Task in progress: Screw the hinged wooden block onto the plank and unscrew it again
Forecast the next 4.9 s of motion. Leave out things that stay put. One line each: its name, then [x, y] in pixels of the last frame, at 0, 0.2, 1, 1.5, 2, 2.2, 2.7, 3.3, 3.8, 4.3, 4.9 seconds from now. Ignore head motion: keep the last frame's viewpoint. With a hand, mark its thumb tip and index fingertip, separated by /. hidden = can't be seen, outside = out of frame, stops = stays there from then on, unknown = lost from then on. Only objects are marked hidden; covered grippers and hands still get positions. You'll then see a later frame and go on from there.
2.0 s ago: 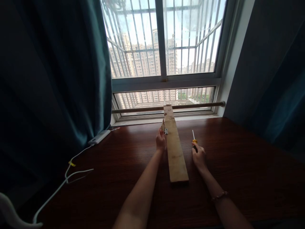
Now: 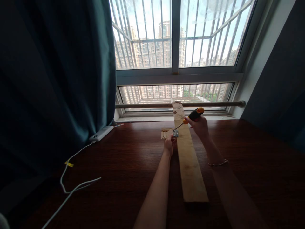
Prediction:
right hand: [186, 117]/[191, 119] [186, 118]/[191, 115] [184, 118]/[192, 114] [182, 118]/[190, 114] [185, 117]/[192, 114] [184, 118]/[191, 113] [185, 118]/[193, 114] [186, 117]/[194, 111] [184, 117]/[195, 112] [182, 120]/[188, 115] [182, 118]/[191, 113]

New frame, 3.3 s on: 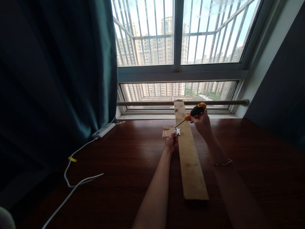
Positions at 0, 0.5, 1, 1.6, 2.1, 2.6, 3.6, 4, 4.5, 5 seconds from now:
right hand: [188, 115]/[197, 109] [186, 115]/[197, 110] [184, 117]/[190, 112] [184, 115]/[193, 111] [184, 115]/[193, 110] [186, 115]/[195, 110] [188, 114]/[197, 109] [188, 115]/[196, 109] stops

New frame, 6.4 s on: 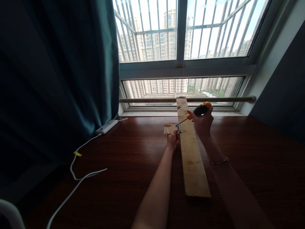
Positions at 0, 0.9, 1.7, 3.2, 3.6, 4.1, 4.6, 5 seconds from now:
black and yellow screwdriver: [193, 114] [212, 113] [203, 140] hidden [203, 146] stops
right hand: [189, 110]/[203, 107] [207, 105]/[216, 105] [196, 138]/[199, 133] [182, 122]/[183, 121] [178, 126]/[178, 125] [176, 126]/[177, 124] [176, 126]/[178, 124] [178, 122]/[179, 121]

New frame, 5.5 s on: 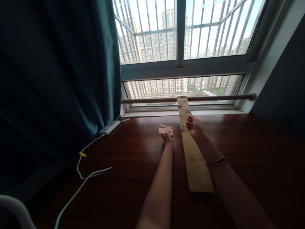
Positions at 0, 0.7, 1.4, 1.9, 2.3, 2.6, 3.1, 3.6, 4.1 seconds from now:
small wooden block: [165, 130] [144, 138] stops
small metal screws: hidden hidden [169, 155] [175, 153] [172, 149] [170, 146] [168, 143] [159, 139] [152, 137]
left hand: [169, 130]/[170, 131] [147, 140]/[141, 138] [156, 137]/[157, 137] [173, 151]/[176, 152] [172, 159]/[175, 157] [175, 159]/[177, 157] [167, 145]/[167, 144] [152, 137]/[153, 138] [152, 136]/[150, 136]
right hand: [186, 116]/[191, 119] [164, 155]/[167, 161] [169, 151]/[171, 151] [175, 147]/[176, 142] [170, 153]/[171, 144] [172, 152]/[171, 143] [170, 152]/[172, 139] [165, 156]/[166, 145] [166, 155]/[166, 145]

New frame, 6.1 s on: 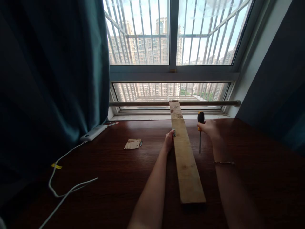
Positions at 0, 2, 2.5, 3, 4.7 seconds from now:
black and yellow screwdriver: [201, 128] [189, 116] [187, 113] [190, 116] [191, 117]
right hand: [197, 125]/[200, 127] [184, 114]/[193, 112] [188, 113]/[191, 107] [185, 113]/[189, 115] [188, 113]/[192, 116]

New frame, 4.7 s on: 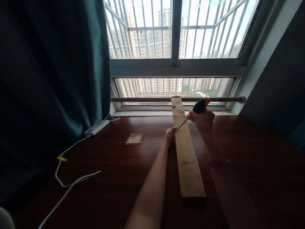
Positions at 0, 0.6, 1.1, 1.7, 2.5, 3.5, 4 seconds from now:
black and yellow screwdriver: [193, 113] [190, 114] [188, 113] [190, 113] [191, 112] [196, 136] [197, 146]
right hand: [190, 109]/[194, 111] [186, 112]/[190, 114] [183, 112]/[189, 111] [186, 112]/[191, 111] [190, 108]/[196, 108] [192, 133]/[196, 132] [177, 132]/[178, 130]

